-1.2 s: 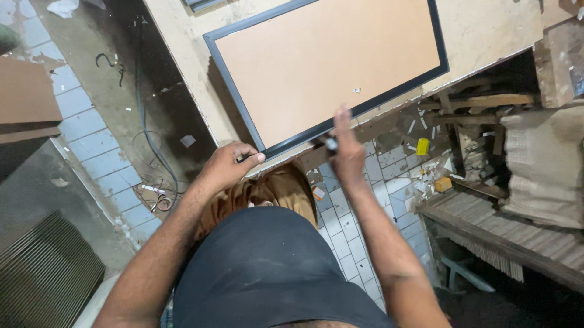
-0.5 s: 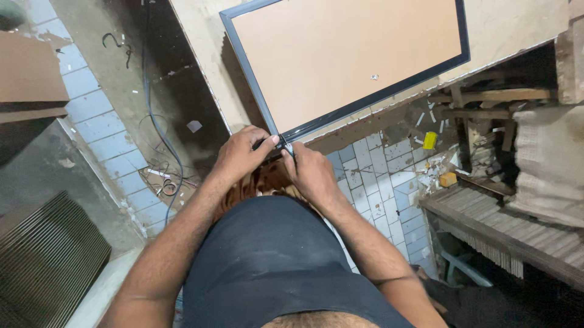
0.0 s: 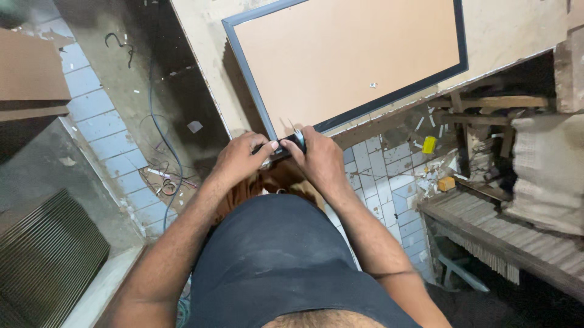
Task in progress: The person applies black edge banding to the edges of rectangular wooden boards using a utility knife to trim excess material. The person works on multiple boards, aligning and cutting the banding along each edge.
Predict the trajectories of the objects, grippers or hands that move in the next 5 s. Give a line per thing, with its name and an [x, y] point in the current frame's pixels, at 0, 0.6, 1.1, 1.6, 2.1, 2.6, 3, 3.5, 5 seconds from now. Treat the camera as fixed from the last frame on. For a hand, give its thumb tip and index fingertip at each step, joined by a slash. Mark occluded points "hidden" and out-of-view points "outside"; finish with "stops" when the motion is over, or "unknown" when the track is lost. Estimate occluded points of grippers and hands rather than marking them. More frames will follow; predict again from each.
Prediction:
light blue utility knife: [298, 137] [365, 95] outside outside outside outside outside outside [233, 28]
black edge banding tape: [269, 146] [323, 106] [376, 17] outside outside outside outside outside [203, 26]
left hand: [276, 144]/[268, 148] [336, 100]/[335, 98] [303, 43]/[288, 46] outside/[258, 1] outside/[259, 3] outside [230, 20]/[220, 27] [224, 18]/[219, 32] [221, 18]/[216, 27]
right hand: [284, 145]/[299, 137] [344, 100]/[338, 95] outside outside outside outside outside outside [230, 33]/[248, 40]

